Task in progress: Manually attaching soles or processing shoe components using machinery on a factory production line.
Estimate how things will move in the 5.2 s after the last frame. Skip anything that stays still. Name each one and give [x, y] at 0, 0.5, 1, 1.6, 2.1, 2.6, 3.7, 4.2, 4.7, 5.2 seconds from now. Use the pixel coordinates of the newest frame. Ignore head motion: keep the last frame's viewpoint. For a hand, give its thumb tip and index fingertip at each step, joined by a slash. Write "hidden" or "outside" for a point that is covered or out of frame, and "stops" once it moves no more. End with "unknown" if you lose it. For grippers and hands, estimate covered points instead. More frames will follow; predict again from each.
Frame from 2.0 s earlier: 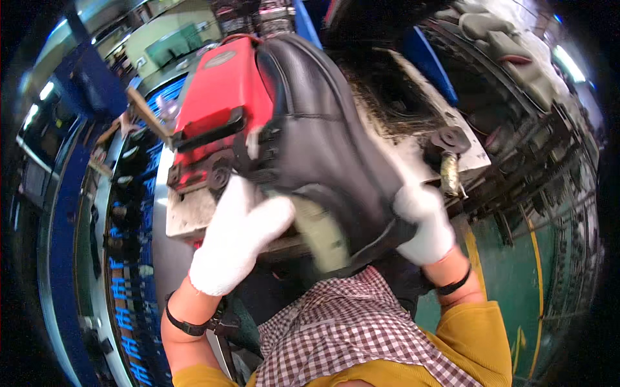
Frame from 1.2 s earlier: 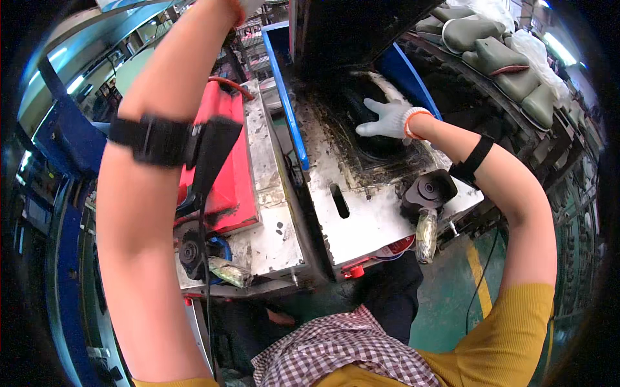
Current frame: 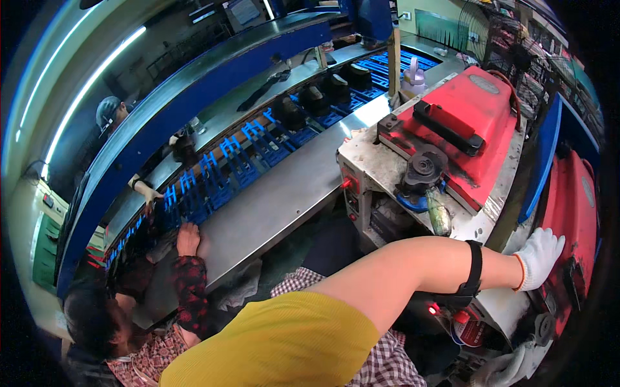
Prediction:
black leather shoe on a last: hidden hidden hidden hidden hidden hidden [485, 133] [291, 107] [265, 122] [277, 119]
black leather shoe on a last: hidden [220, 151] [220, 151] [220, 151] [220, 151] [220, 151] [220, 151] [220, 151] [220, 151] [233, 148]
red press lid with black handle: [463, 128] [463, 128] [463, 128] [463, 128] [460, 115] [462, 119] [497, 55] stops
red press lid with black handle: [567, 232] [568, 225] [561, 218] stops
tape-wrapped locking lever: [531, 348] [535, 348] hidden hidden hidden [536, 333] stops
tape-wrapped locking lever: [436, 203] [436, 203] [436, 203] [441, 194] [444, 208] [385, 182] [379, 174] stops
left hand: [543, 263]/[556, 235] [545, 266]/[558, 237] [397, 226]/[399, 213] [324, 177]/[323, 161] [463, 148]/[457, 132] [472, 156]/[466, 143] [365, 93]/[375, 79] [282, 104]/[305, 98] [281, 119]/[259, 127] [237, 135]/[229, 161]
right hand: [524, 348]/[526, 343] [526, 354]/[534, 358] [511, 321]/[520, 314] [456, 199]/[456, 186] [456, 194]/[449, 180] [364, 195]/[392, 163] [494, 108]/[485, 112] [336, 109]/[349, 91] [526, 138]/[522, 126] [521, 153]/[518, 144]

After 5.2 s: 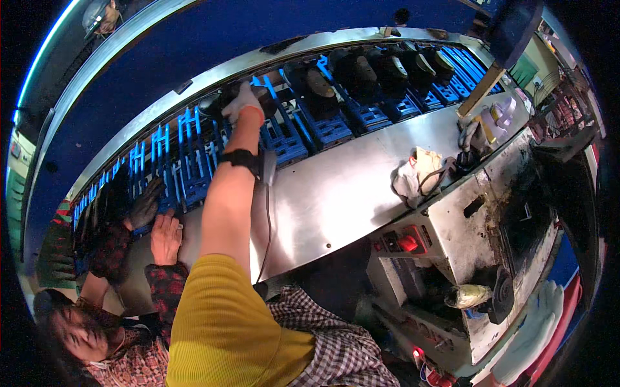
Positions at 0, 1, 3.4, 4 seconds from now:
black leather shoe on a last: [237, 100] [514, 218] hidden hidden
left hand: [247, 82]/[228, 113] [494, 175]/[497, 180] [552, 301]/[553, 276] [509, 383]/[530, 369]
right hand: [558, 316]/[559, 289] [534, 231]/[523, 175] outside outside

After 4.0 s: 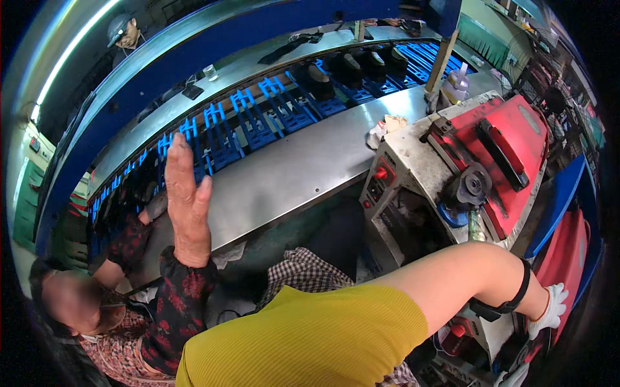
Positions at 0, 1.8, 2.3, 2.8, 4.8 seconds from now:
left hand: [537, 336]/[558, 317] [481, 222]/[493, 204] [322, 204]/[318, 173] [320, 201]/[327, 174] [335, 221]/[333, 218]

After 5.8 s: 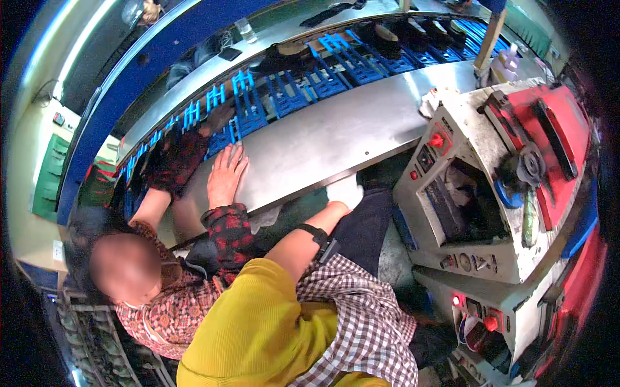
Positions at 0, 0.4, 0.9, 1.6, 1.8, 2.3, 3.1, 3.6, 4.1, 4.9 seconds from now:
black leather shoe on a last: hidden hidden hidden [568, 296] [574, 296] [577, 255] [347, 49] [373, 37] stops
black leather shoe on a last: [284, 56] [284, 56] [284, 56] [284, 56] [284, 56] [284, 56] [284, 56] [284, 51] [304, 56] [579, 241]
left hand: [365, 189]/[361, 182] [450, 256]/[454, 244] unknown

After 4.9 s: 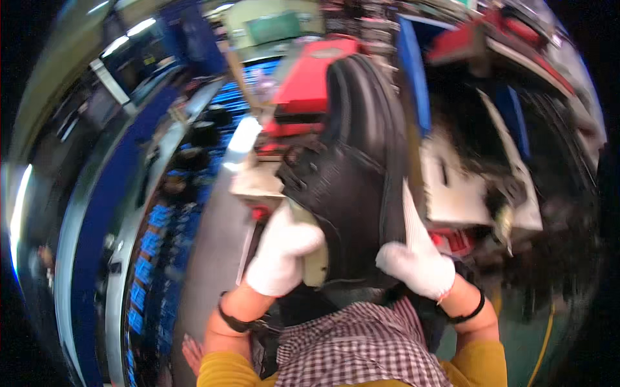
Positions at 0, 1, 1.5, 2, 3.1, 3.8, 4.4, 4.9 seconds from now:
black leather shoe on a last: [349, 174] [484, 132] [492, 154] hidden hidden hidden hidden hidden
red press lid with black handle: [305, 87] [305, 87] [305, 87] [305, 87] [324, 96] [318, 95] [313, 93] [387, 90]
red press lid with black handle: [504, 48] [519, 65] [499, 102] [475, 115] [461, 113] stops
tape-wrapped locking lever: [504, 218] [504, 218] [504, 218] [509, 215] [516, 227] hidden hidden hidden
tape-wrapped locking lever: [334, 181] [334, 181] [334, 181] [334, 181] [339, 176] [351, 183] [353, 183] [387, 183]
left hand: [324, 231]/[332, 178] [553, 42]/[535, 30] [536, 99]/[531, 83] [504, 167]/[512, 151] [358, 129]/[334, 116] unknown
right hand: [380, 245]/[390, 161] [469, 130]/[479, 109] [479, 264]/[478, 231] [484, 251]/[483, 238] [368, 188]/[363, 157] [345, 162]/[334, 149] [349, 161]/[339, 161] [394, 159]/[387, 157]

